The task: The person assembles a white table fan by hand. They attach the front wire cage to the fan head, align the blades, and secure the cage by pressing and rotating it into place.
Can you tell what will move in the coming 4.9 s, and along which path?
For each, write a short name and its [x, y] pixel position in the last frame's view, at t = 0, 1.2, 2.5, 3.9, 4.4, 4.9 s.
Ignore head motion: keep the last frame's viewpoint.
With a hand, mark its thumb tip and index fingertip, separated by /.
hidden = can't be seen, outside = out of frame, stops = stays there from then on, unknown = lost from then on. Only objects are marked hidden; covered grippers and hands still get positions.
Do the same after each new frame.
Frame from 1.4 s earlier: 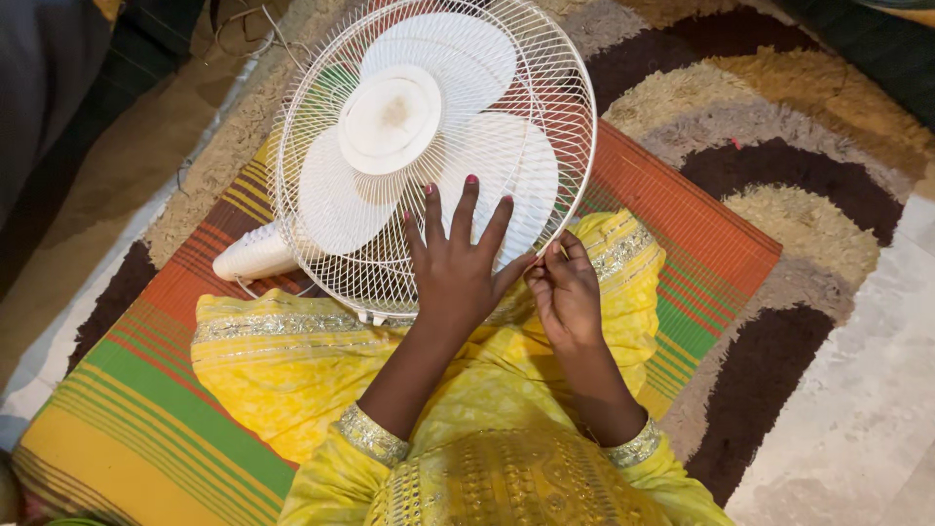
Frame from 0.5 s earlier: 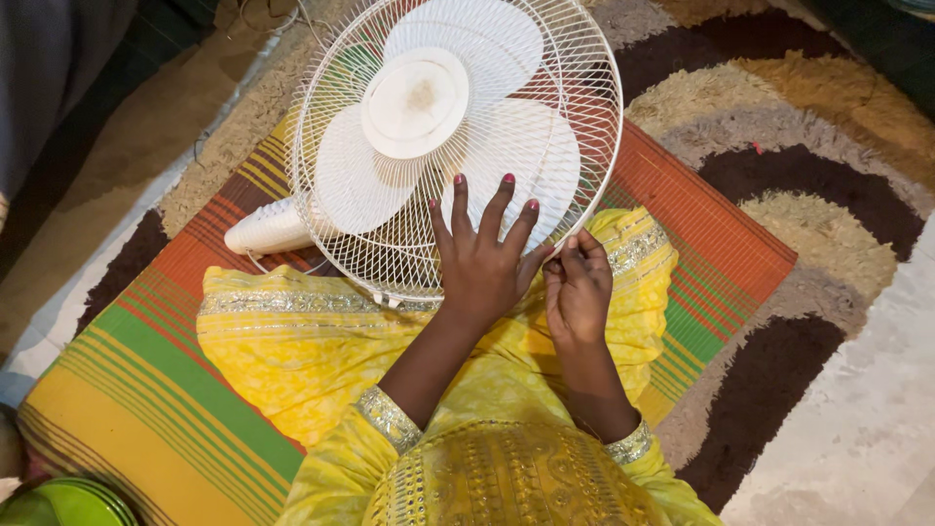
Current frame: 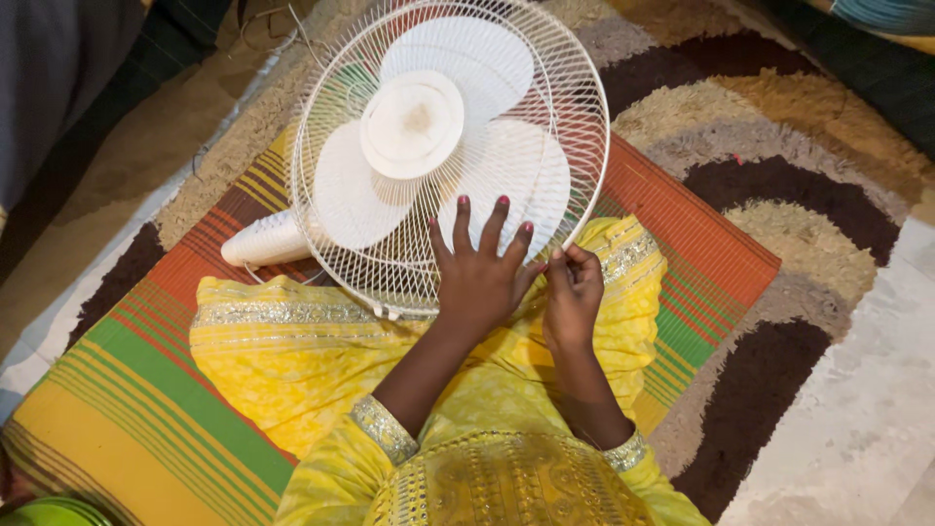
white table fan: [435, 149] [425, 184] [425, 187] [438, 178] [457, 183] [449, 175]
left hand: [542, 268]/[527, 228] [593, 272]/[595, 238] [522, 11]/outside [319, 47]/[328, 74] [326, 54]/[338, 74] [287, 202]/[307, 207]
right hand: [560, 253]/[565, 248] [544, 274]/[577, 254] [558, 107]/[591, 94] [469, 9]/outside outside/[477, 6] outside/[497, 10]

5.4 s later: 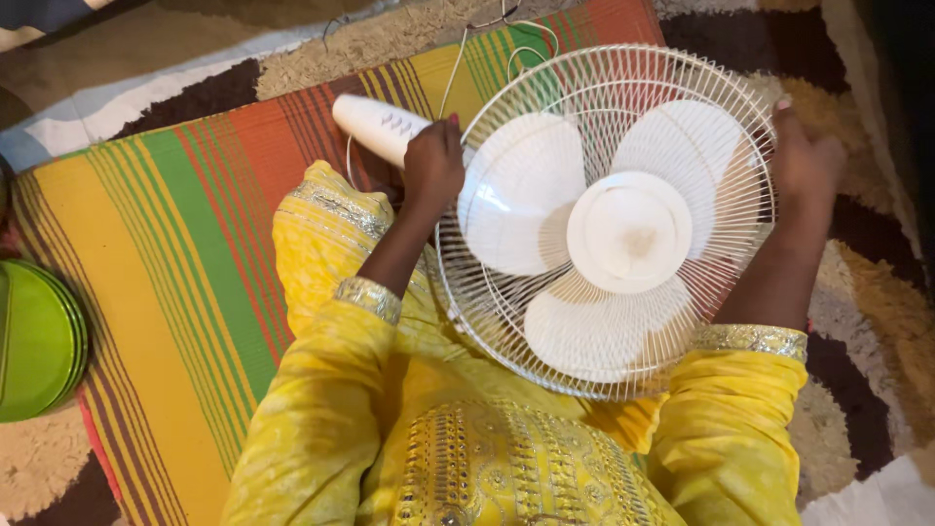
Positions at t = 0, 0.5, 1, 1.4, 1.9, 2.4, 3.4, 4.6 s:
white table fan: [617, 228] [640, 199] [641, 199] [646, 210] [642, 190] [617, 176] [689, 136] [676, 123]
small white wiping cloth: hidden hidden hidden hidden hidden hidden [671, 322] [790, 323]
left hand: [454, 117]/[456, 142] [479, 238]/[466, 198] [501, 276]/[473, 228] [495, 269]/[472, 232] [492, 259]/[467, 234] [473, 263]/[456, 245] [601, 236]/[619, 171] [568, 270]/[580, 212]
right hand: [786, 103]/[782, 141] [823, 125]/[807, 156] [822, 141]/[810, 143] [807, 212]/[818, 205] [678, 340]/[722, 314] [683, 312]/[742, 285] [733, 240]/[730, 241] [774, 313]/[781, 303]

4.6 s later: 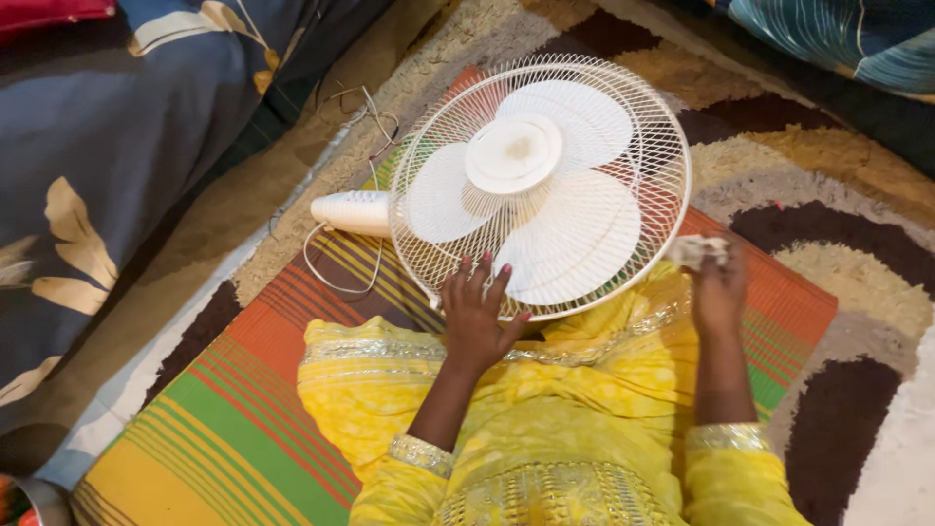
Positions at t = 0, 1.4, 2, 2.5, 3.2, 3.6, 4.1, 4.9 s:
white table fan: [526, 175] [516, 201] [523, 173] [530, 162] [538, 174] [548, 162] [538, 166] [537, 170]
small white wiping cloth: [695, 251] hidden [858, 251] [692, 114] [619, 105] [666, 66] [627, 33] hidden
left hand: [528, 311]/[505, 265] [539, 305]/[519, 252] [532, 311]/[519, 257] [526, 317]/[512, 269] [495, 238]/[479, 187] [440, 178]/[409, 171] [445, 218]/[418, 208] [434, 230]/[402, 220]
right hand: [707, 249]/[706, 239] [836, 272]/[857, 273] [816, 255]/[856, 258] [679, 148]/[679, 138] [633, 148]/[620, 118] [676, 114]/[664, 87] [656, 80]/[638, 56] [590, 103]/[626, 62]

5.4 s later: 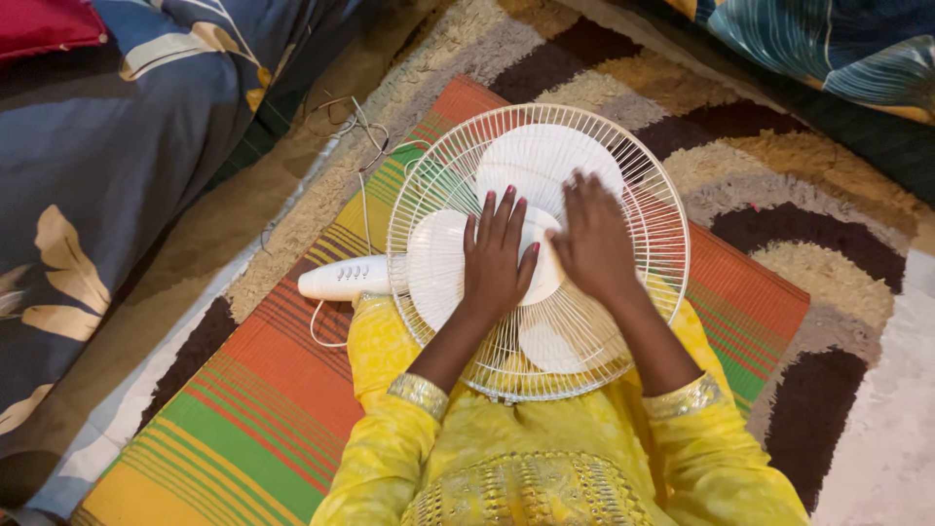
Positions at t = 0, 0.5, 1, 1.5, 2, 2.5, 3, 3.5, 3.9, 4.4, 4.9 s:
small white wiping cloth: hidden hidden [631, 148] [602, 170] [572, 193] [539, 217] [579, 140] [608, 113] [593, 121] [564, 152] [528, 208]
right hand: [549, 234]/[570, 184] [548, 226]/[574, 171] [616, 148]/[645, 125] [609, 166]/[645, 133] [549, 245]/[560, 202] [562, 241]/[545, 219] [600, 151]/[577, 138] [620, 110]/[606, 96] [595, 134]/[597, 110] [575, 193]/[559, 156] [549, 235]/[533, 206]

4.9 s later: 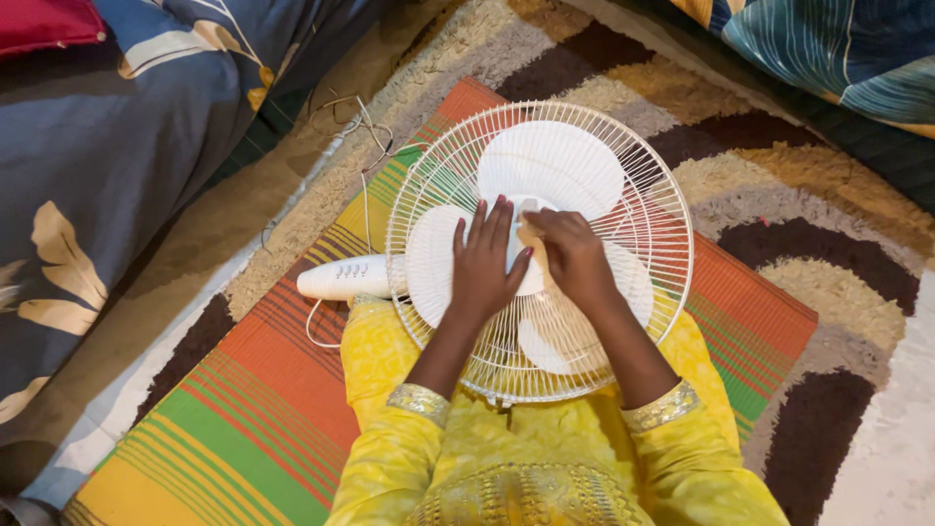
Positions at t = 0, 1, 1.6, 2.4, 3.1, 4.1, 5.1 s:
small white wiping cloth: [526, 213] [514, 217] [543, 232] [506, 234] [574, 196] [567, 197] [555, 228]
left hand: [529, 250]/[508, 203] [518, 236]/[512, 231] [565, 261]/[551, 247] [514, 277]/[512, 242] [564, 218]/[569, 189] [556, 214]/[560, 184] [601, 315]/[571, 237]
right hand: [547, 241]/[531, 212] [607, 195]/[609, 174] [591, 199]/[589, 180] [598, 198]/[603, 173] [606, 191]/[608, 182] [592, 198]/[585, 179] [592, 193]/[592, 181]

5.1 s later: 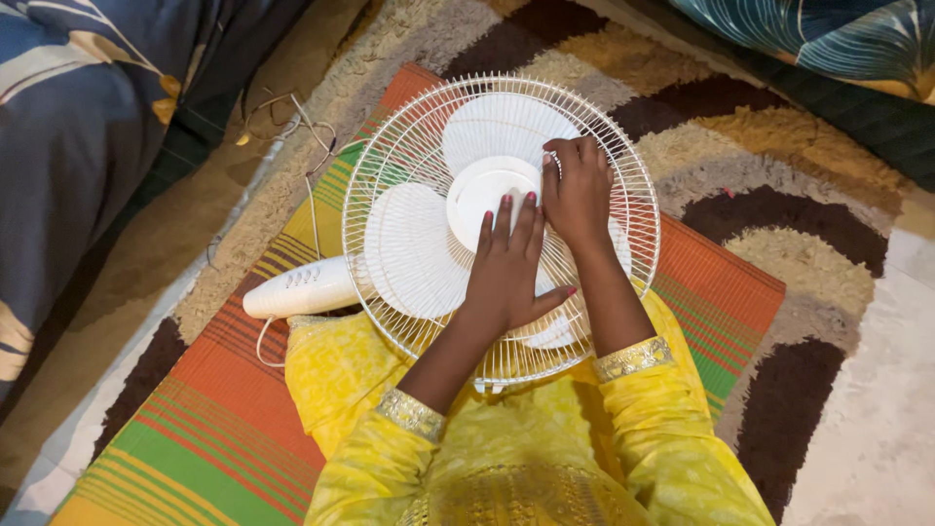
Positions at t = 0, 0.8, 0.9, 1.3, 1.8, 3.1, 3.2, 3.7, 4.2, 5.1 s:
small white wiping cloth: [516, 200] [487, 197] [484, 197] [471, 195] [479, 250] [543, 191] [535, 190] [495, 187] [487, 241] hidden
left hand: [571, 288]/[534, 208] [526, 216]/[508, 158] [521, 216]/[499, 159] [492, 238]/[459, 185] [519, 308]/[473, 247] [554, 249]/[530, 171] [549, 240]/[524, 165] [520, 229]/[479, 167] [521, 294]/[470, 228] [540, 246]/[518, 178]
right hand: [552, 161]/[551, 149] [541, 165]/[561, 142] [538, 167]/[563, 141] [537, 168]/[573, 135] [540, 169]/[574, 136] [564, 160]/[577, 142] [565, 161]/[576, 142] [564, 161]/[575, 144] [563, 162]/[574, 142] [545, 178]/[568, 152]

